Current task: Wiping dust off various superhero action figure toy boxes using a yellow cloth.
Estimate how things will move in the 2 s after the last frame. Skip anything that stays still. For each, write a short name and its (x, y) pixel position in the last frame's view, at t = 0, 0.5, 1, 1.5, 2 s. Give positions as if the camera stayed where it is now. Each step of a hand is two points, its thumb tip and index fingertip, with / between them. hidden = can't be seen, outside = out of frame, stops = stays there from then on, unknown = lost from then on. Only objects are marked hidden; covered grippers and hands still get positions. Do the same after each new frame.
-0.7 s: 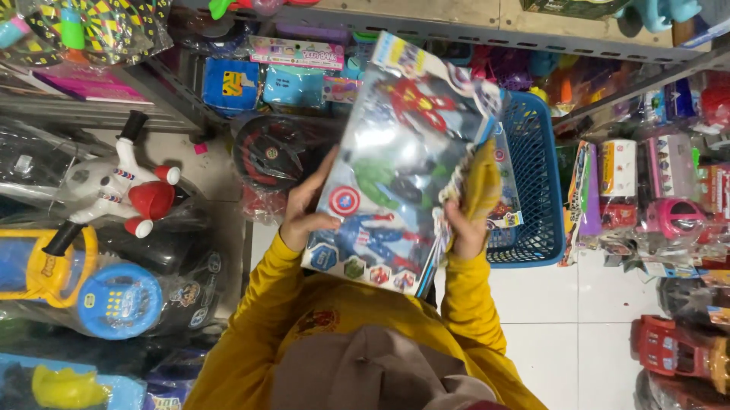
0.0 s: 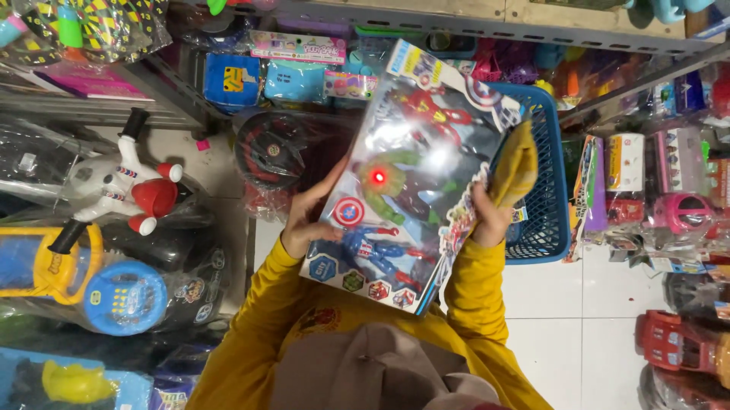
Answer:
large superhero action figure box: (408, 178) (399, 141) (421, 144) (397, 122) (403, 193)
yellow cloth: (513, 166) (473, 193) (498, 192) (513, 181) (531, 173)
left hand: (334, 239)/(349, 162) (325, 225)/(318, 136) (339, 225)/(338, 138) (350, 201)/(290, 126) (279, 188)/(287, 141)
right hand: (476, 189)/(506, 156) (450, 217)/(480, 169) (458, 224)/(486, 182) (482, 203)/(501, 165) (526, 208)/(542, 166)

